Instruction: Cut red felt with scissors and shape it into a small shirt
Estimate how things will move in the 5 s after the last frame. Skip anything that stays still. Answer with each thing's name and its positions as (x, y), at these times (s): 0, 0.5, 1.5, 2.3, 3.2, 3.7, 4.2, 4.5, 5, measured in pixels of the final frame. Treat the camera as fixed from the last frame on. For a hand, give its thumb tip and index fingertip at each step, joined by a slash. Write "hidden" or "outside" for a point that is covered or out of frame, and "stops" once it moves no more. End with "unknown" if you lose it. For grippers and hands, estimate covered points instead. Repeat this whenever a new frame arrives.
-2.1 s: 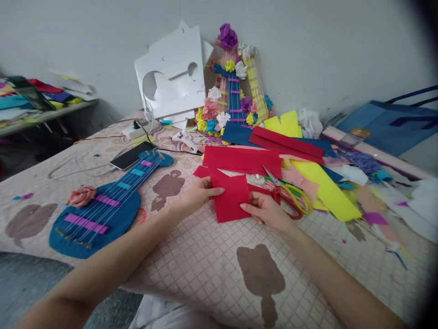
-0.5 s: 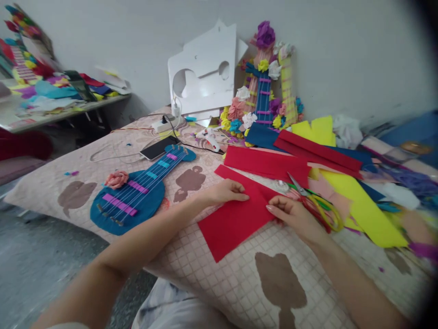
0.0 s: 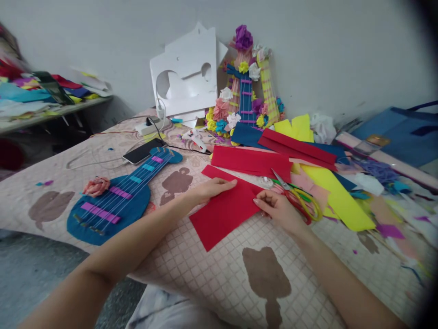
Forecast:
red felt rectangle: (225, 213) (227, 207) (228, 203) (226, 211) (212, 180) (211, 180) (210, 181) (211, 185) (211, 187)
red and yellow scissors: (291, 194) (289, 195) hidden (270, 195) (266, 224) stops
left hand: (238, 185)/(239, 194) (235, 200)/(234, 200) (233, 192)/(233, 193) (233, 203)/(234, 204) (216, 177)/(218, 174) (213, 174)/(217, 173) (213, 174)/(215, 175) (214, 177)/(217, 179) (213, 184)/(218, 180)
right hand: (253, 200)/(257, 203) (290, 193)/(297, 197) unknown

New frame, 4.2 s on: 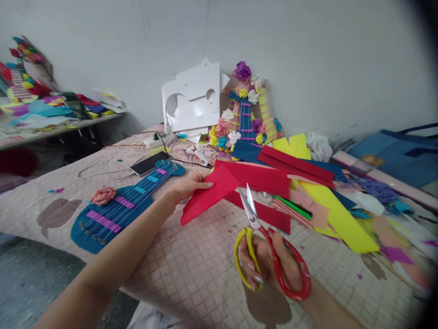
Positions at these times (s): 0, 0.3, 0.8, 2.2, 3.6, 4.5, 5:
red felt rectangle: (211, 194) (212, 198) (211, 200) (214, 202) (214, 205) (216, 209) (218, 212)
left hand: (214, 187)/(216, 189) (215, 190)/(218, 192) (214, 197)/(219, 193) (216, 201)/(223, 194) (217, 205)/(221, 197) (219, 209)/(222, 203) (221, 214)/(225, 209)
right hand: (277, 230)/(245, 251) (277, 229)/(246, 252) (274, 229)/(246, 255) (273, 226)/(251, 254) stops

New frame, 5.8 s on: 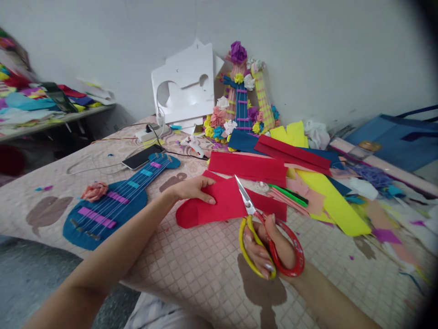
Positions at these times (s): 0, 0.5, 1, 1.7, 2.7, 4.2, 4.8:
red felt rectangle: (213, 205) (214, 205) (208, 202) (229, 204) (239, 213) (241, 208) (243, 205)
red and yellow scissors: (259, 225) (268, 209) (266, 201) (270, 197) stops
left hand: (216, 205)/(219, 199) (215, 205)/(222, 198) (218, 198)/(212, 193) (236, 196)/(233, 189) (236, 202)/(232, 199) (233, 206)/(235, 198) (234, 200)/(235, 196)
right hand: (270, 214)/(252, 240) (263, 210)/(254, 219) (264, 210)/(270, 201) (251, 211)/(240, 211) (253, 203)/(259, 202) (255, 207)/(257, 203) (261, 204)/(260, 203)

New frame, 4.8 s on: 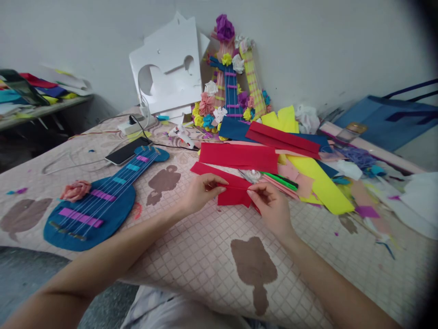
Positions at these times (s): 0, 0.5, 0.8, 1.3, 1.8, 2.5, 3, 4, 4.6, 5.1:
red felt rectangle: (234, 194) (237, 203) (229, 218) (227, 219) (227, 223) (227, 227) (232, 212) (225, 207) (233, 199) (231, 199)
left hand: (225, 189)/(226, 186) (228, 187)/(227, 187) (227, 188)/(223, 191) (233, 196)/(227, 189) (234, 199)/(228, 192) (236, 204)/(232, 194) (225, 178)/(225, 184) (228, 198)/(229, 195) (225, 183)/(227, 189) (230, 197)/(226, 192)
right hand: (251, 192)/(251, 191) (254, 192)/(255, 194) (245, 196)/(249, 200) (244, 196)/(246, 198) (240, 198)/(239, 202) (236, 201)/(239, 205) (243, 195)/(246, 200) (240, 201)/(242, 185) (246, 195)/(244, 189) (246, 202)/(247, 203)

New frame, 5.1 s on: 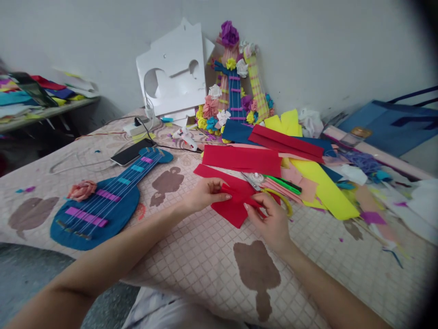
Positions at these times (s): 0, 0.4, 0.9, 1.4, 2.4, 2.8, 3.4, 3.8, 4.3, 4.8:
red felt rectangle: (234, 202) (228, 205) (224, 212) (222, 213) (230, 211) (231, 208) (230, 213) (225, 217) (225, 218) (223, 221)
left hand: (233, 199)/(229, 194) (231, 197)/(227, 191) (229, 199)/(229, 193) (218, 214)/(231, 193) (226, 210)/(235, 199) (226, 201)/(232, 196) (225, 199)/(220, 207) (224, 195)/(221, 192) (223, 193)/(221, 193) (216, 194)/(224, 194)
right hand: (249, 205)/(250, 206) (243, 210)/(252, 184) (237, 217)/(235, 193) (238, 213)/(233, 207) (252, 192)/(253, 193) (249, 195)/(251, 188) (250, 195)/(249, 193) (245, 199)/(244, 192) (248, 204)/(244, 190) (250, 206)/(242, 207)

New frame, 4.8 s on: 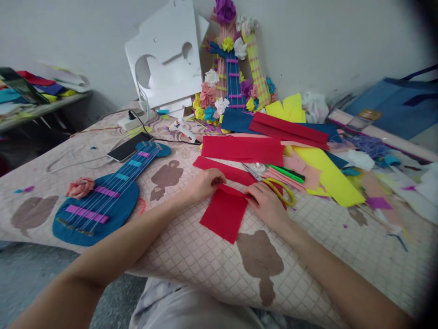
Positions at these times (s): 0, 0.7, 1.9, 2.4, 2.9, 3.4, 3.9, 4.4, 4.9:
left hand: (217, 186)/(225, 185) (221, 187)/(225, 190) (223, 194)/(222, 192) (221, 189)/(228, 183) (216, 197)/(220, 183) (216, 220)/(221, 218) (216, 222)/(221, 219) (215, 222)/(229, 212) (213, 221)/(228, 213)
right hand: (251, 197)/(243, 198) (249, 202)/(242, 206) (236, 219)/(231, 197) (244, 220)/(242, 201) (247, 217)/(241, 199) (242, 217)/(238, 214) (237, 210)/(235, 213) (237, 212)/(233, 212) (241, 235)/(238, 206)

